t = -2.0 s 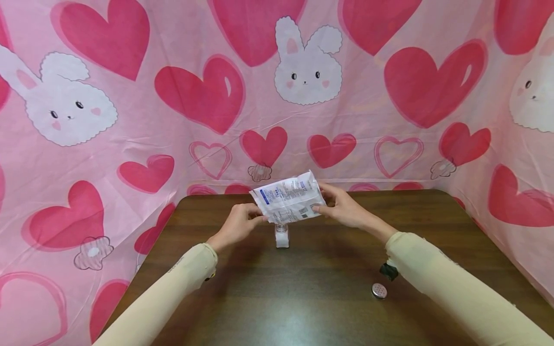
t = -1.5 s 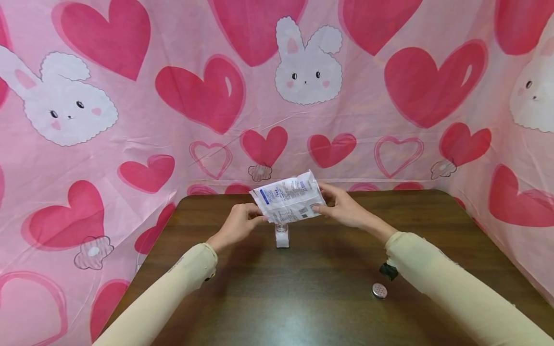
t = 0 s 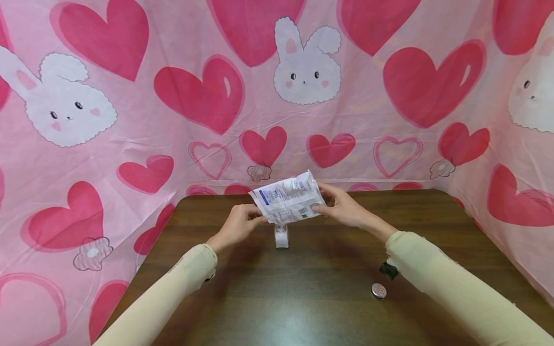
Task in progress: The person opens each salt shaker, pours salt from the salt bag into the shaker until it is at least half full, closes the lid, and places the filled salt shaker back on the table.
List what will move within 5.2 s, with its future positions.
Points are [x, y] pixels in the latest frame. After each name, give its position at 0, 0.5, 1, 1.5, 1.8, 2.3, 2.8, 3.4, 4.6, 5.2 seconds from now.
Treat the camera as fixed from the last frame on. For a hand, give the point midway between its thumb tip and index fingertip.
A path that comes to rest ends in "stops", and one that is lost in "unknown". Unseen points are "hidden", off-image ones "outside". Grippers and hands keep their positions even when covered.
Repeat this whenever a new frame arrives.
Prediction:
white salt bag: [288, 198] [288, 198] [288, 198] [287, 198] [287, 198] [287, 198] [288, 198] [288, 198] [293, 201] [301, 204]
right hand: [310, 198] [309, 198] [309, 199] [309, 198] [309, 199] [309, 199] [309, 199] [308, 199] [313, 205] [318, 211]

